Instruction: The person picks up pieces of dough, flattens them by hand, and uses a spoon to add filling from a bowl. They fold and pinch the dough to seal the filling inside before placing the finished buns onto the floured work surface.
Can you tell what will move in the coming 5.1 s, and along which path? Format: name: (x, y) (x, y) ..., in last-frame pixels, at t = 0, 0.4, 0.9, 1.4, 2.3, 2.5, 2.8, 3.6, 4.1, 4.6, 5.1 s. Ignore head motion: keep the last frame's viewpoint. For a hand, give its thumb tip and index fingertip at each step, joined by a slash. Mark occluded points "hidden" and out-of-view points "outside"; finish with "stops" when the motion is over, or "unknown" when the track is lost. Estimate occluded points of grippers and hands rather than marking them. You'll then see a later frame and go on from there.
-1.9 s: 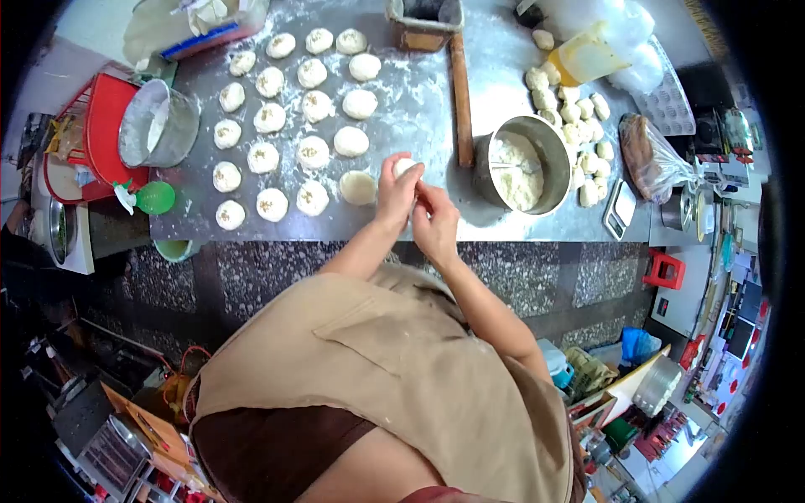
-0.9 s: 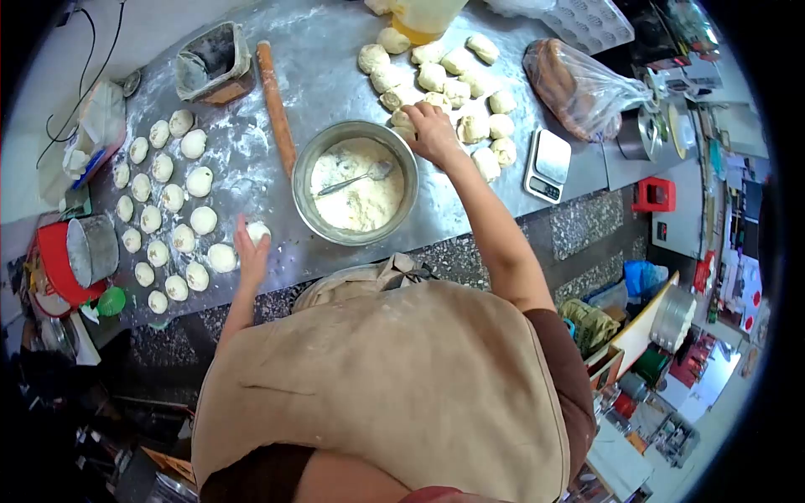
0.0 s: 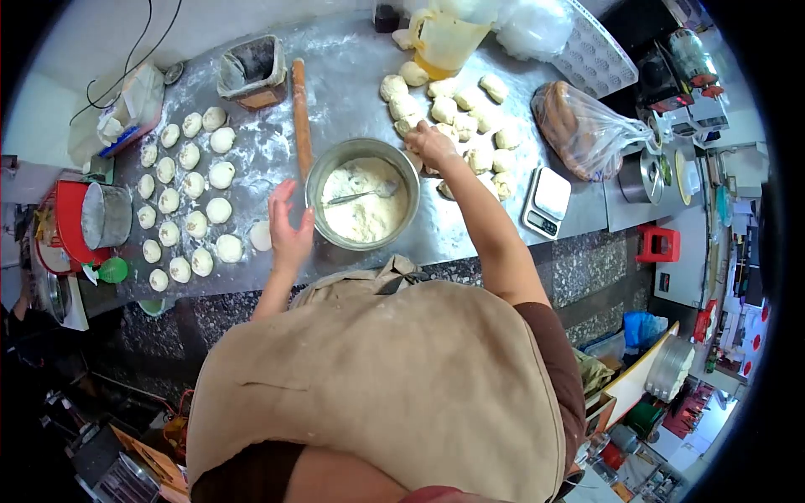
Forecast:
white dough piece: (416, 151) (416, 119) (320, 156) (325, 137) (313, 156) (303, 154) (310, 148) (314, 141) (313, 129) (327, 136) (320, 132)
left hand: (306, 212)/(291, 186) (333, 182)/(319, 143) (282, 129)/(299, 143) (265, 149)/(289, 123) (285, 143)/(290, 121) (286, 133)/(294, 116) (285, 133)/(282, 108) (308, 132)/(294, 109) (308, 128)/(296, 104) (325, 132)/(323, 113) (327, 127)/(319, 99)
right hand: (423, 152)/(411, 138) (428, 135)/(433, 101) (361, 112)/(339, 135) (371, 116)/(336, 108) (321, 147)/(315, 122) (303, 159)/(310, 123) (316, 151)/(320, 122) (332, 136)/(326, 122) (338, 122)/(334, 107) (347, 128)/(342, 115) (340, 131)/(341, 124)

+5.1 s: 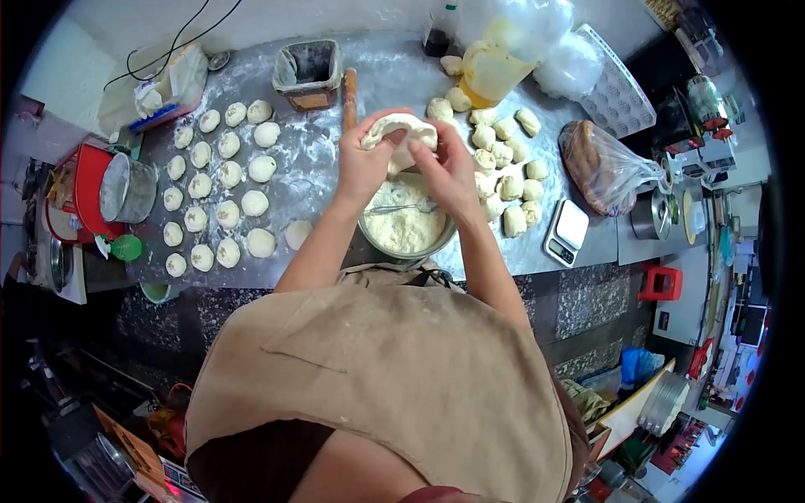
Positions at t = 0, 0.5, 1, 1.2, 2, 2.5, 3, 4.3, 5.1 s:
white dough piece: (400, 138) (403, 155) (405, 153) (403, 157) (334, 178) (357, 196) (357, 194) (386, 198) (393, 202)
metal spoon: (401, 209) (401, 209) (401, 209) (401, 209) (414, 204) (408, 204) (407, 233) (449, 204) hidden
left hand: (408, 134)/(403, 108) (390, 149)/(385, 117) (399, 150)/(403, 131) (404, 151)/(405, 131) (327, 170)/(331, 159) (347, 185)/(356, 174) (348, 184)/(358, 177) (363, 172)/(391, 171) (400, 197)/(408, 180)
right hand: (420, 141)/(420, 134) (418, 151)/(415, 145) (423, 150)/(425, 139) (421, 151)/(422, 140) (390, 207)/(385, 203) (419, 211)/(417, 207) (406, 234)/(406, 232) (461, 231)/(461, 215) (416, 203)/(418, 192)

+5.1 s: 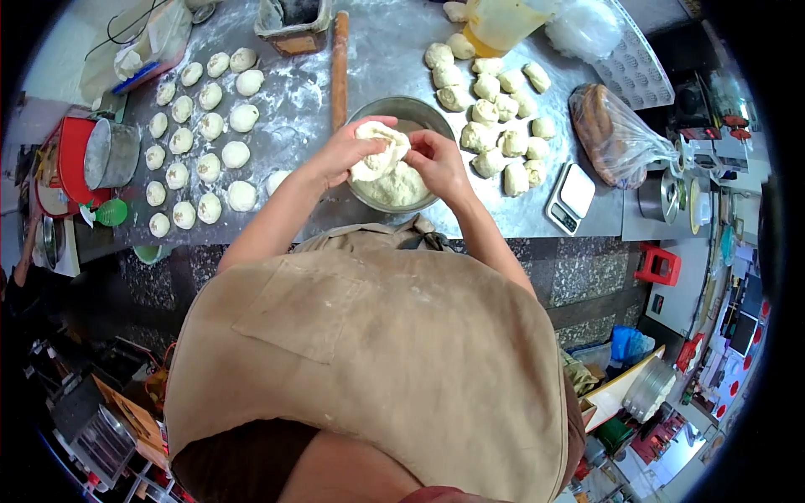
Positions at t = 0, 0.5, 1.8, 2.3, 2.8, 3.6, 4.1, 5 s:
white dough piece: (379, 150) (374, 142) (381, 129) (371, 128) (342, 136) (321, 171) (282, 159) (269, 142)
pale dough lump: (453, 97) (453, 97) (453, 97) (453, 97) (453, 97) (453, 97) (453, 97) (470, 89)
left hand: (386, 144)/(397, 126) (381, 141)/(402, 131) (375, 129)/(395, 106) (362, 124)/(378, 114) (316, 105)/(351, 110) (319, 145)/(338, 152) (263, 141)/(269, 138) (263, 130)/(250, 122)
right hand: (405, 152)/(408, 139) (402, 136)/(402, 127) (401, 130)/(397, 118) (388, 136)/(380, 125) (359, 139)/(357, 128) (326, 180)/(314, 173) (283, 178)/(269, 151) (468, 97)/(473, 83)

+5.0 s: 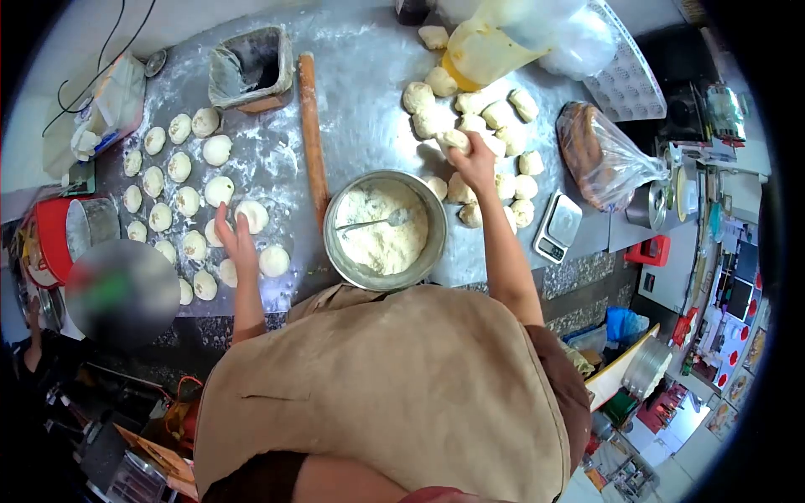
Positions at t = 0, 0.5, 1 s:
pale dough lump: (455, 141) (309, 221) (262, 298)
left hand: (242, 214)/(226, 202) (329, 233)/(281, 199) (234, 308)/(238, 296)
right hand: (453, 152)/(457, 133) (339, 217)/(322, 195) (273, 255)/(265, 250)

